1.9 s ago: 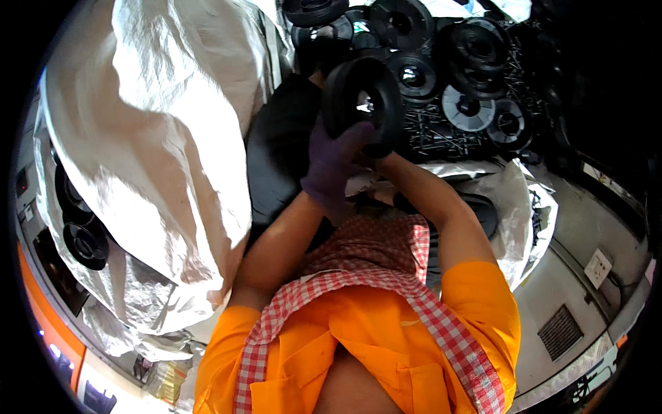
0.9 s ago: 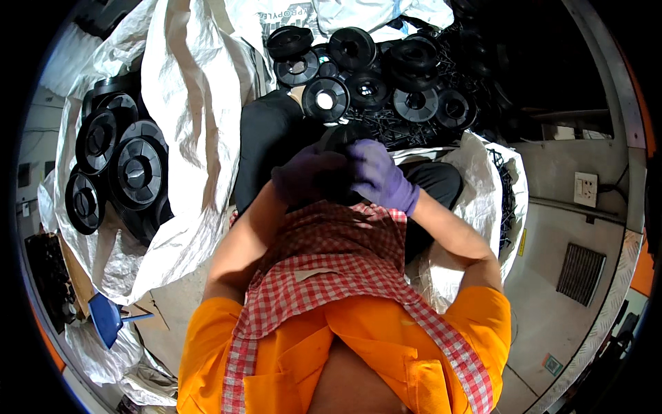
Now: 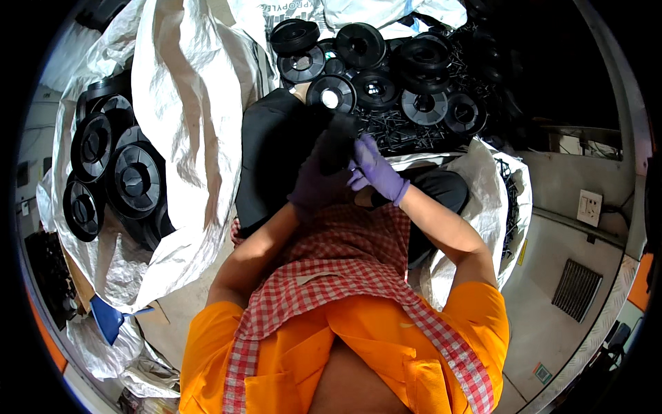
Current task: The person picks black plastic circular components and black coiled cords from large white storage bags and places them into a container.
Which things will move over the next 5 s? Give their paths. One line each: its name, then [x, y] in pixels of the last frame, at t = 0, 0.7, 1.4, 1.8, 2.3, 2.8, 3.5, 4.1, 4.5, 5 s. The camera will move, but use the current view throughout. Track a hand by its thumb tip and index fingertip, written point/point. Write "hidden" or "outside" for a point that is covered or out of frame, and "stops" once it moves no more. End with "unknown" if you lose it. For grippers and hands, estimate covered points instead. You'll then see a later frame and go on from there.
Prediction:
black plastic wheel: [336, 145] [37, 187] [82, 223] [112, 239] stops
black plastic wheel: [331, 96] [334, 96] [315, 95] [305, 95] [331, 129] [340, 180] [342, 185] [336, 156] [329, 127] [115, 246]
black plastic wheel: [374, 90] [374, 90] [374, 90] [374, 90] [374, 90] [374, 90] [374, 90] [374, 90] [358, 98] [339, 109]
small black hub cap: hidden hidden [330, 60] [346, 83] [349, 134] hidden hidden hidden hidden hidden
left hand: [348, 173]/[334, 134] [226, 81]/[217, 53] [322, 100]/[321, 99] [319, 100]/[312, 96] [350, 154]/[336, 127] [342, 181]/[352, 162] [342, 172]/[351, 169] [352, 181]/[346, 148] [336, 159]/[323, 131] [312, 107]/[314, 100]
right hand: [348, 159]/[355, 137] [349, 101]/[364, 88] [325, 76]/[326, 60] [347, 86]/[346, 75] [348, 134]/[347, 121] [360, 190]/[344, 179] [355, 204]/[340, 194] [348, 180]/[352, 143] [367, 129]/[357, 151] [349, 126]/[344, 117]

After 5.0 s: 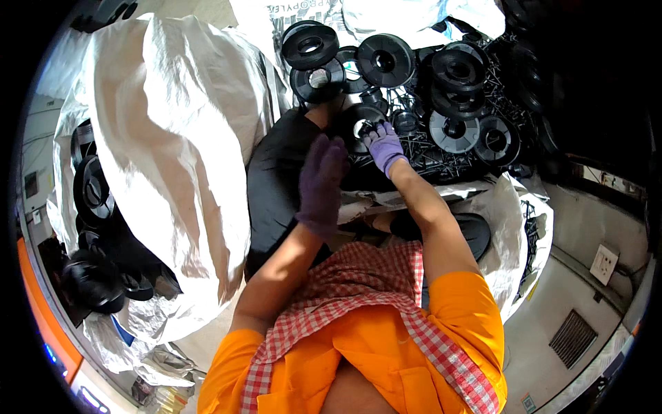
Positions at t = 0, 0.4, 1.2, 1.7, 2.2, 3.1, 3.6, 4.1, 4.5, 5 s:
black plastic wheel: [362, 127] [347, 146] [368, 189] [366, 251] [372, 270] [386, 244] [381, 215] [71, 231] hidden hidden
black plastic wheel: [454, 130] [454, 130] [454, 130] [454, 130] [454, 130] [454, 130] [454, 130] [452, 128] [380, 157] [351, 148]
small black hub cap: hidden [367, 132] [379, 187] [380, 211] hidden hidden hidden hidden hidden hidden
small black hub cap: [405, 121] [405, 121] [405, 121] [405, 121] [405, 121] [405, 121] [405, 121] [405, 121] [405, 121] [395, 139]
left hand: [331, 154]/[333, 139] [355, 167]/[353, 162] [366, 183]/[374, 169] [368, 226]/[376, 207] [367, 241]/[377, 217] [377, 233]/[373, 192] [367, 220]/[355, 180] [337, 168]/[336, 138] [364, 177]/[372, 169] [354, 163]/[358, 158]
right hand: [372, 146]/[368, 135] [363, 143]/[361, 128] [381, 197]/[383, 188] [374, 225]/[375, 202] [369, 240]/[366, 213] [385, 192]/[377, 204] [377, 205]/[374, 195] [439, 146]/[445, 132] [398, 138]/[400, 129] [388, 151]/[403, 126]

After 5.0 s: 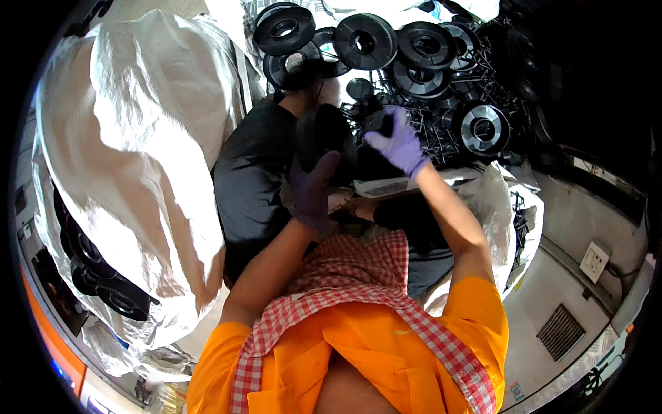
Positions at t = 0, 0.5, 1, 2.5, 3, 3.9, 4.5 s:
black plastic wheel: [326, 143] [345, 225] [355, 221] hidden hidden [111, 243] [111, 243]
black plastic wheel: [483, 129] [483, 129] [483, 129] [348, 151] [325, 143] [360, 199] [350, 206]
small black hub cap: [378, 125] [360, 202] [373, 202] hidden hidden hidden hidden
small black hub cap: [359, 88] [359, 88] [359, 88] [359, 88] [352, 101] [360, 148] [367, 197]
left hand: [331, 156]/[336, 149] [351, 215]/[358, 194] [364, 226]/[360, 185] [351, 156]/[345, 142] [351, 157]/[337, 151] [366, 216]/[356, 172] [363, 214]/[354, 171]
right hand: [370, 138]/[387, 112] [355, 226]/[354, 195] [362, 220]/[364, 186] [354, 163]/[352, 143] [354, 113]/[351, 89] [363, 200]/[371, 168] [359, 212]/[361, 176]

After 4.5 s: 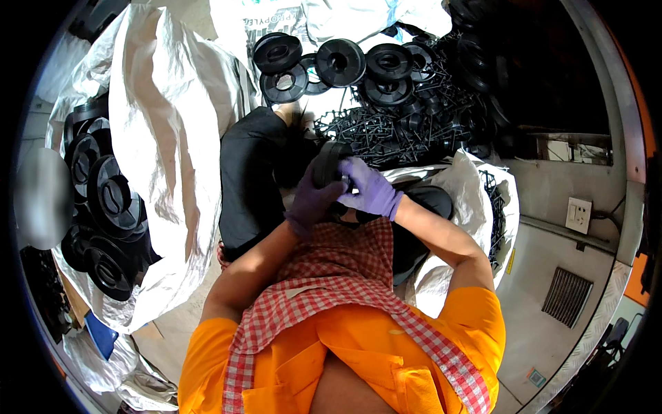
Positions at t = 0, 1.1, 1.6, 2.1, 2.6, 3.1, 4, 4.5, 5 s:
black plastic wheel: [331, 171] hidden hidden [88, 207] [88, 207] [88, 207] [88, 207] [88, 207] hidden
black plastic wheel: [389, 62] [321, 146] [321, 137] [325, 143] [336, 167] [336, 187] [332, 165] [291, 124] [97, 200]
small black hub cap: hidden hidden [358, 117] [356, 129] [353, 172] hidden hidden hidden hidden
left hand: [344, 186]/[334, 154] [340, 157]/[335, 148] [331, 145]/[334, 150] [337, 151]/[329, 141] [343, 181]/[346, 162] [341, 190]/[347, 174] [343, 188]/[333, 160] [291, 156]/[271, 142] [297, 111]/[298, 105]
right hand: [341, 194]/[341, 163] [338, 163]/[334, 143] [356, 115]/[350, 111] [355, 145]/[360, 131] [342, 187]/[354, 179] [346, 208]/[338, 184] [346, 168]/[340, 172] [361, 119]/[356, 132] [340, 78]/[357, 62]

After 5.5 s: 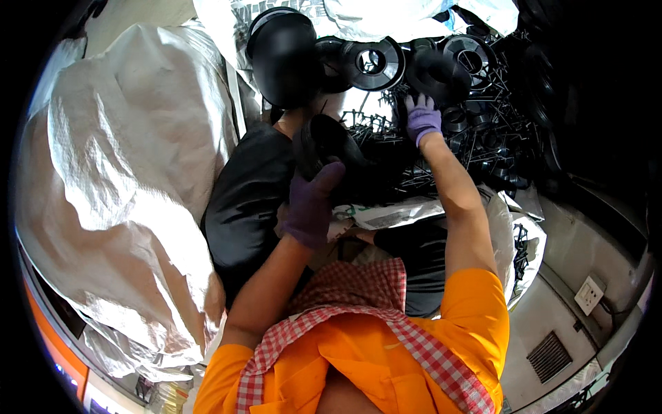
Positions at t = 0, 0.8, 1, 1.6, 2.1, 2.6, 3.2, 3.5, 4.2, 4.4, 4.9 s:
black plastic wheel: [326, 148] [339, 228] [349, 257] [339, 314] [347, 287] [343, 253] hidden hidden [84, 294] stops
black plastic wheel: [437, 77] [385, 117] [385, 117] [385, 117] [385, 117] [385, 117] [385, 100] [334, 166] [344, 199] [360, 227] [360, 257]
small black hub cap: hidden [385, 192] [369, 218] [370, 228] [370, 237] hidden hidden hidden hidden hidden hidden
small black hub cap: hidden hidden hidden hidden hidden hidden hidden hidden [387, 179] [373, 206] hidden
left hand: [335, 170]/[332, 156] [346, 225]/[346, 202] [352, 255]/[356, 229] [340, 281]/[351, 256] [357, 268]/[355, 230] [351, 247]/[340, 214] [319, 180]/[307, 148] [340, 172]/[339, 159] [354, 214]/[352, 185] [364, 253]/[367, 213] [365, 274]/[371, 236]
right hand: [402, 110]/[410, 99] [417, 194]/[413, 161] [382, 213]/[378, 190] [358, 273]/[350, 270] [355, 250]/[362, 220] [371, 206]/[353, 219] [359, 105]/[398, 95] [358, 184]/[352, 160] [419, 171]/[408, 168] [391, 195]/[384, 184] [364, 264]/[359, 249]

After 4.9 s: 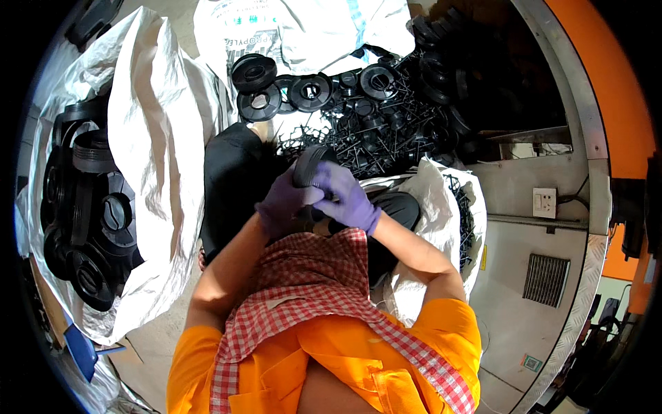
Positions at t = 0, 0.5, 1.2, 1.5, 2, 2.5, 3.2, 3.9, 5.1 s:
black plastic wheel: [313, 178] [308, 176] [137, 90] [78, 121] hidden hidden hidden hidden hidden
black plastic wheel: [309, 91] [309, 91] [309, 91] [311, 93] [304, 138] [294, 144] [295, 142] [307, 189] [243, 98]
small black hub cap: hidden hidden hidden hidden hidden [378, 134] [351, 142] hidden hidden
left hand: [319, 195]/[320, 170] [323, 203]/[307, 163] [244, 145]/[211, 84] [275, 123]/[270, 116] [302, 172]/[305, 151] [299, 153]/[297, 147] [303, 153]/[297, 146] [303, 183]/[312, 177] [249, 138]/[234, 125]
right hand: [319, 200]/[312, 178] [312, 188]/[315, 166] [323, 129]/[327, 130] [312, 120]/[311, 120] [365, 126]/[366, 120] [373, 136]/[376, 130] [356, 137]/[353, 129] [320, 202]/[304, 186] [327, 124]/[321, 133]

